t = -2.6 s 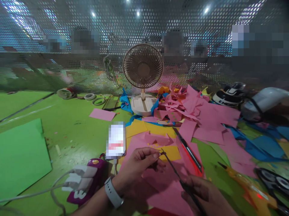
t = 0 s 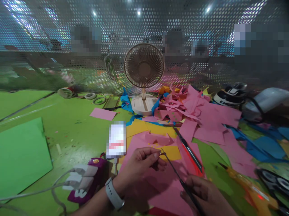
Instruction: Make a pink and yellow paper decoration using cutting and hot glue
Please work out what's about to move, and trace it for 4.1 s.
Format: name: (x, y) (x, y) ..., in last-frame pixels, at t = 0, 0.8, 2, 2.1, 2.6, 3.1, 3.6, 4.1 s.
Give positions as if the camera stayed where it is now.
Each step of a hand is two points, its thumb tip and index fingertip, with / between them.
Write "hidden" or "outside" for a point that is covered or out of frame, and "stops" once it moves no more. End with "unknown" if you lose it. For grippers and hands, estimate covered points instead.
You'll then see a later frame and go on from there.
left hand: (162, 153)/(163, 159) (158, 151)/(161, 151) (161, 152)/(161, 157) (162, 152)/(161, 157) (160, 150)/(159, 155) (162, 152)/(162, 158) (163, 153)/(162, 159) (159, 151)/(162, 155)

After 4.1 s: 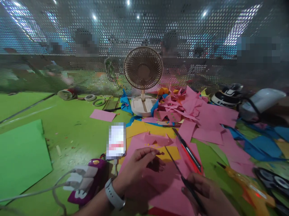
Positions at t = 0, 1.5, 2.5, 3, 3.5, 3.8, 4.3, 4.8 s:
black-handled scissors: (183, 178) (189, 136) (193, 145) (195, 152) stops
tiny yellow paper piece: (161, 153) (164, 166) hidden hidden hidden hidden hidden hidden
yellow hot glue gun: (249, 190) (249, 190) (249, 190) (249, 190) (249, 190) (248, 188) (268, 189) (268, 191)
folded pink paper strip: (158, 140) (158, 140) (158, 140) (174, 158) (179, 178) (180, 177) (180, 176) (178, 174)
left hand: (158, 151)/(162, 155) (163, 169)/(168, 167) (157, 158)/(160, 155) (166, 179)/(164, 163) (171, 194)/(158, 191) (172, 191)/(165, 185) (172, 196)/(164, 186) (170, 194)/(164, 187)
right hand: (177, 189)/(188, 194) (192, 137)/(191, 132) (165, 134)/(164, 128) (185, 165)/(181, 161) (207, 186)/(201, 177) (249, 195)/(268, 210) (268, 204)/(265, 203) (272, 214)/(253, 194)

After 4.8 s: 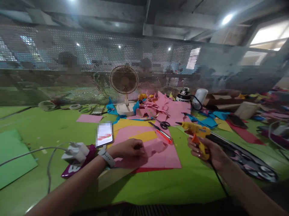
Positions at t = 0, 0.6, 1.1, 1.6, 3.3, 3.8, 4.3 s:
yellow hot glue gun: (196, 133) (171, 136) (169, 146) (166, 149) (200, 129) (212, 141) (223, 152)
black palette tray with paper cutouts: (239, 157) (239, 157) (239, 157) (239, 157) (239, 157) (221, 154) (205, 151)
folded pink paper strip: (154, 147) (153, 148) (152, 152) (151, 155) (154, 148) stops
right hand: (195, 140)/(190, 137) (170, 145)/(168, 145) (164, 156)/(163, 157) (162, 158)/(161, 154) (200, 127)/(194, 130) unknown

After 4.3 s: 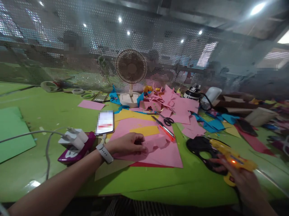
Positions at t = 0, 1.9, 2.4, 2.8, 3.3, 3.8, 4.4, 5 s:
yellow hot glue gun: (233, 159) hidden hidden (226, 116) (197, 128) (202, 133) (200, 136) hidden
black palette tray with paper cutouts: (208, 153) hidden hidden (203, 137) (188, 130) (190, 131) stops
folded pink paper strip: (156, 143) (156, 142) (155, 142) (155, 141) (155, 140) (155, 140) (154, 142) (158, 149)
left hand: (148, 150)/(143, 148) (150, 149)/(145, 148) (150, 149)/(145, 148) (148, 147)/(144, 148) (149, 147)/(144, 148) (149, 147)/(145, 147) (148, 148)/(144, 148) (143, 157)/(146, 157)

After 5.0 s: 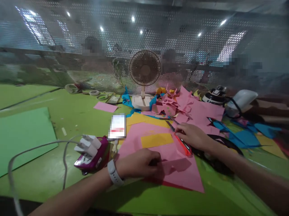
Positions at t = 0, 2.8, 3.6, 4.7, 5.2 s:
folded pink paper strip: (174, 164) hidden (176, 167) (170, 159) (170, 160)
metal tweezers: hidden (169, 103) (176, 109) (174, 127) (171, 130)
right hand: (177, 134)/(177, 136) (170, 105)/(168, 104) (174, 107)/(174, 112) (172, 127)/(171, 125) (166, 131)/(165, 131)

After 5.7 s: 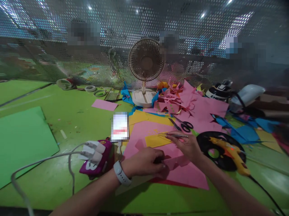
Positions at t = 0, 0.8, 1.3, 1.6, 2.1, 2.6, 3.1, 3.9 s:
folded pink paper strip: (176, 162) (176, 161) (176, 160) (176, 159) (176, 159) (179, 154) stops
metal tweezers: (174, 135) (176, 129) (177, 129) (177, 128) (180, 126) (182, 129) (180, 132) (183, 131)
left hand: (165, 167)/(162, 167) (163, 166)/(162, 167) (162, 165)/(159, 166) (162, 165)/(161, 166) (163, 164)/(161, 166) (169, 151)/(165, 162) (164, 145)/(164, 158) (165, 146)/(163, 159)
right hand: (169, 137)/(167, 136) (172, 129)/(169, 129) (172, 130)/(170, 131) (172, 129)/(170, 129) (177, 125)/(175, 126) (181, 125)/(178, 128) (178, 128)/(177, 132) (181, 129)/(179, 129)

